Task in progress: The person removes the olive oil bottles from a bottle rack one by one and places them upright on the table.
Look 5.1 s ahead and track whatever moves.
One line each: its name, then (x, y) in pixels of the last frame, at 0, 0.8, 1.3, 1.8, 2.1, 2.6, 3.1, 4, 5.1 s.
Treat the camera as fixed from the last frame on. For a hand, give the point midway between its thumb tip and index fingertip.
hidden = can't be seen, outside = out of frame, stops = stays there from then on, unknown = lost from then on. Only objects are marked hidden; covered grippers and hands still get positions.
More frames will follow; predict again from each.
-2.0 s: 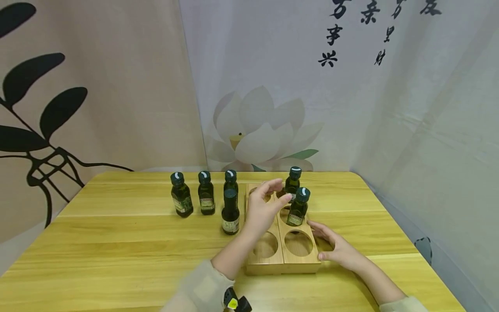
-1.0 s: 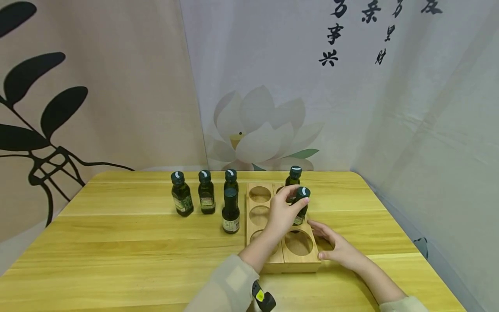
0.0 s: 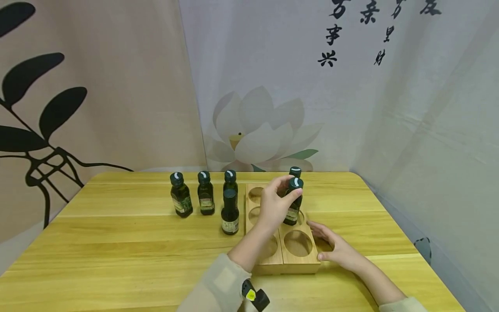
dark green olive oil bottle: (292, 203) (267, 189) (243, 183) (230, 183) (220, 183) (200, 183) (192, 187) (201, 206) (204, 215)
left hand: (294, 183) (268, 167) (242, 158) (228, 159) (216, 157) (194, 156) (187, 163) (195, 185) (198, 191)

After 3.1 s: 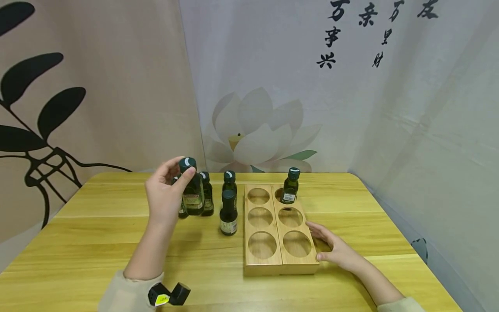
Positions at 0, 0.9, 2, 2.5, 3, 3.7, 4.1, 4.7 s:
dark green olive oil bottle: (192, 187) (200, 206) (203, 216) stops
left hand: (186, 163) (195, 186) (197, 191) (218, 182) (260, 183) (284, 173) (287, 169) (292, 170)

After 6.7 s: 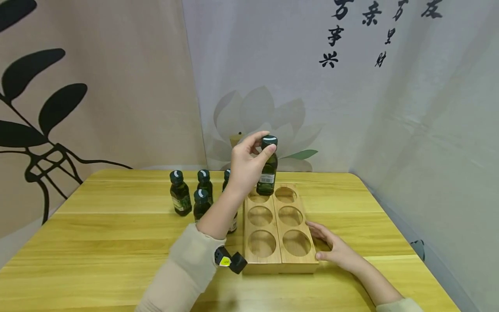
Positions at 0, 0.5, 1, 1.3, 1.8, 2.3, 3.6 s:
dark green olive oil bottle with white label: (267, 167) (242, 168) (216, 168) (200, 168) (175, 169) (167, 177) (175, 214)
left hand: (268, 140) (241, 138) (212, 138) (193, 137) (166, 137) (159, 148) (169, 191)

